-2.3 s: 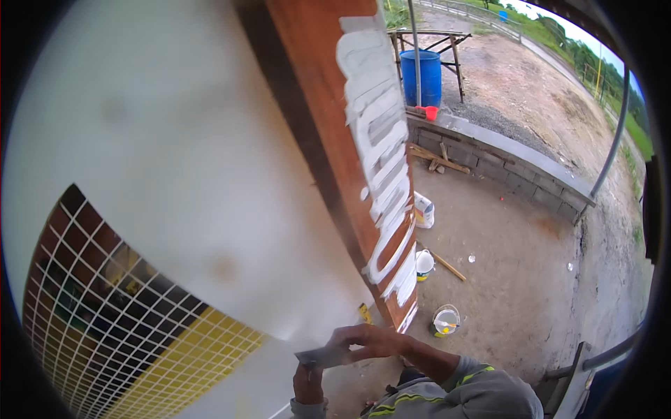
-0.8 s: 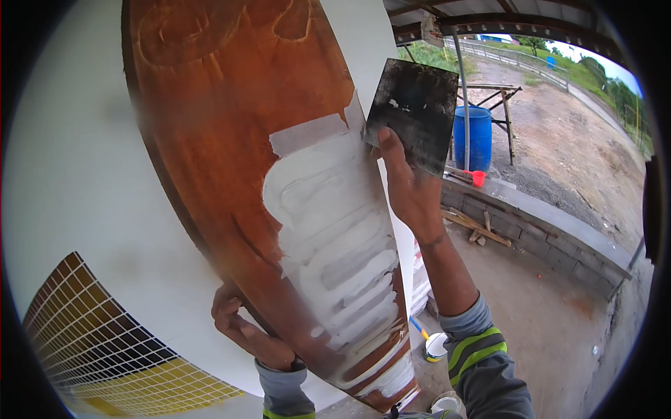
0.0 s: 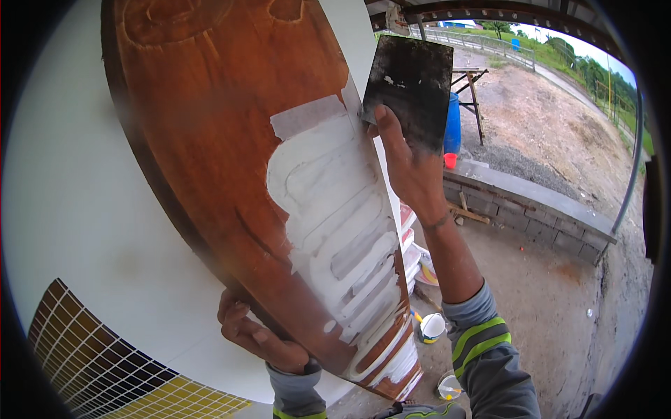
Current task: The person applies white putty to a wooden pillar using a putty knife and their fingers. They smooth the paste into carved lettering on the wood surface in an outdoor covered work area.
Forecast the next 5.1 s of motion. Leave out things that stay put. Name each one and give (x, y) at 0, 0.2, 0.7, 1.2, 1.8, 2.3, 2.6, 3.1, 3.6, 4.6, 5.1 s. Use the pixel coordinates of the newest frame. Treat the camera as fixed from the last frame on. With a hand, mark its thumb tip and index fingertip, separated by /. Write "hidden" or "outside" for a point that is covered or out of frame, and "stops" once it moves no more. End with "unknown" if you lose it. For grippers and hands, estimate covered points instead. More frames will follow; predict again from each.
black rectangular metal putty scraper: (409, 92) (403, 90) (395, 97) (415, 99) (390, 97) (408, 97) (406, 95) (403, 88) (414, 96) (405, 97) (407, 89)
left hand: (252, 331)/(245, 304) (251, 330)/(245, 304) (264, 342)/(242, 309) (284, 316)/(242, 299) stops
right hand: (383, 114)/(378, 110) (377, 116)/(374, 112) (369, 128)/(368, 125) (381, 121)/(376, 127) (368, 119)/(370, 128) (380, 120)/(376, 123) (379, 118)/(375, 122) (378, 112)/(376, 119) (386, 120)/(384, 125) (373, 122)/(375, 132) (381, 118)/(376, 120)

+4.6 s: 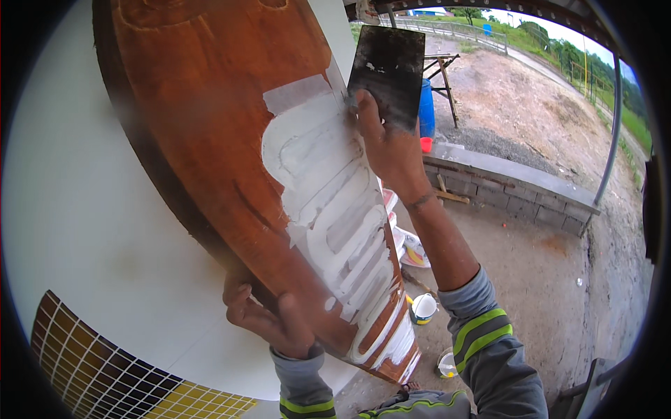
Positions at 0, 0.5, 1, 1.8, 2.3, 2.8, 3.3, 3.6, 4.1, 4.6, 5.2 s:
black rectangular metal putty scraper: (386, 76) (388, 68) (401, 84) (378, 81) (385, 81) (389, 81) (385, 79) (388, 77) (382, 73) (399, 79) (389, 82)
left hand: (285, 299)/(241, 281) (283, 297)/(239, 287) (281, 300)/(237, 290) (279, 303)/(232, 295) (281, 303)/(237, 291) stops
right hand: (358, 100)/(359, 111) (365, 95)/(360, 99) (380, 105)/(376, 123) (358, 108)/(351, 110) (364, 103)/(361, 106) (366, 108)/(361, 102) (363, 108)/(359, 103) (365, 106)/(359, 102) (360, 97)/(358, 97) (371, 102)/(368, 108) (363, 104)/(359, 114)

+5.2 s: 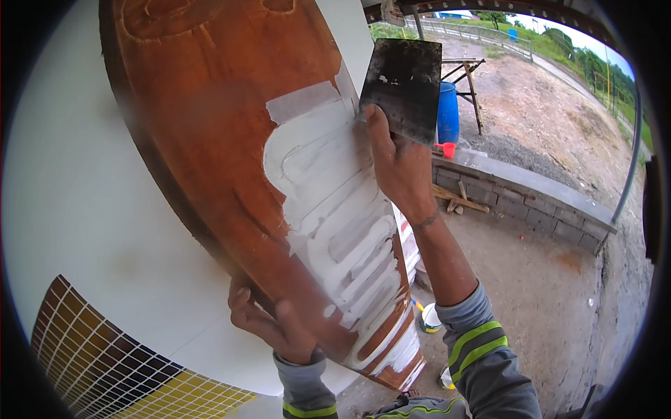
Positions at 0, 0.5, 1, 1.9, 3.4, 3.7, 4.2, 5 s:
black rectangular metal putty scraper: (402, 89) (397, 88) (419, 90) (378, 91) (378, 141) (349, 152) (384, 80) (360, 107)
left hand: (281, 305)/(240, 285) (279, 305)/(239, 287) (285, 303)/(243, 289) (280, 309)/(232, 294) stops
right hand: (373, 112)/(370, 122) (373, 114)/(370, 119) (386, 116)/(381, 113) (379, 124)/(376, 107) (391, 141)/(370, 118) (384, 130)/(365, 120) (395, 106)/(388, 91) (379, 103)/(367, 92)

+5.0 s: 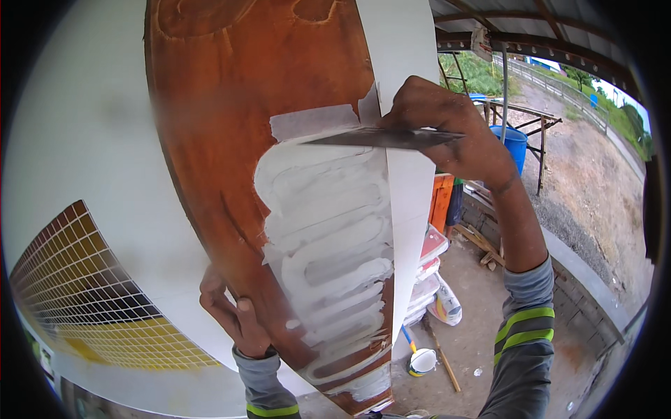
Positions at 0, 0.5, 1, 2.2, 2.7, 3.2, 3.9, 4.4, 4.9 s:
black rectangular metal putty scraper: (383, 138) (435, 97) (435, 111) (445, 115) (411, 105) (395, 111) (373, 115) (391, 112) (393, 117)
left hand: (243, 301)/(214, 273) (244, 303)/(215, 273) (248, 302)/(220, 269) (250, 298)/(228, 266) (249, 298)/(222, 269) (245, 302)/(215, 271) stops
right hand: (405, 138)/(394, 123) (400, 124)/(389, 131) (392, 121)/(391, 124) (406, 130)/(399, 132) (400, 139)/(413, 123) (393, 134)/(400, 120) (396, 142)/(390, 128) (397, 131)/(395, 120) (398, 131)/(392, 123)

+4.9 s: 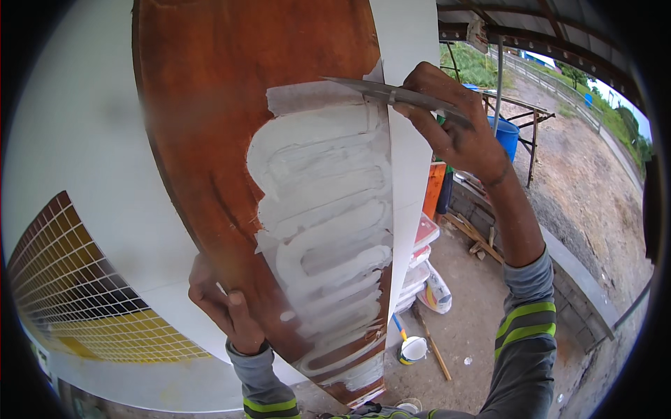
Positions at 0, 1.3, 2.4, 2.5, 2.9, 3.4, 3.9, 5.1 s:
black rectangular metal putty scraper: (398, 96) (394, 104) (397, 106) (387, 119) (396, 130) (392, 130) (395, 128) (374, 111)
right hand: (403, 112)/(397, 102) (401, 127)/(398, 113) (396, 131)/(395, 115) (404, 137)/(392, 117) (430, 128)/(398, 104) (421, 119)/(392, 106) (421, 114)/(394, 96) (404, 122)/(386, 103)

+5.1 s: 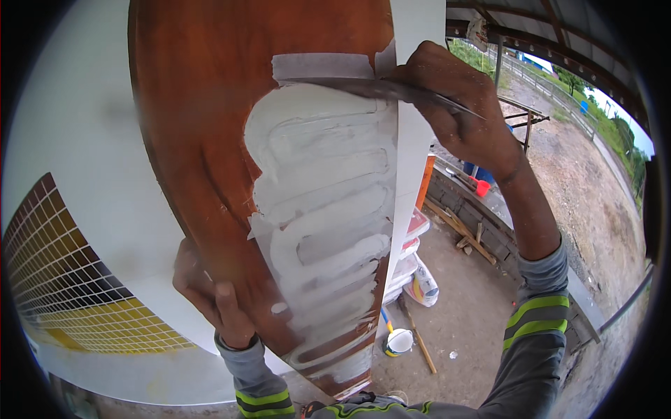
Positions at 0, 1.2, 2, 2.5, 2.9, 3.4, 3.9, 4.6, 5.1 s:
black rectangular metal putty scraper: (383, 90) (506, 149) (468, 116) (495, 109) (418, 101) (384, 117) (396, 126) (400, 128) (397, 139)
left hand: (222, 286)/(185, 250) (370, 95)/(374, 89) (370, 102)/(374, 99) (366, 109)/(369, 98) (363, 91)/(378, 74) (348, 83)/(358, 77) (361, 83)/(367, 74) (366, 77)/(370, 68) (375, 80)/(381, 73)
right hand: (413, 104)/(397, 83) (493, 173)/(478, 181) (448, 153)/(434, 153) (451, 139)/(442, 133) (422, 126)/(427, 118) (404, 124)/(411, 113) (412, 127)/(413, 110) (418, 121)/(417, 108) (420, 124)/(413, 106)

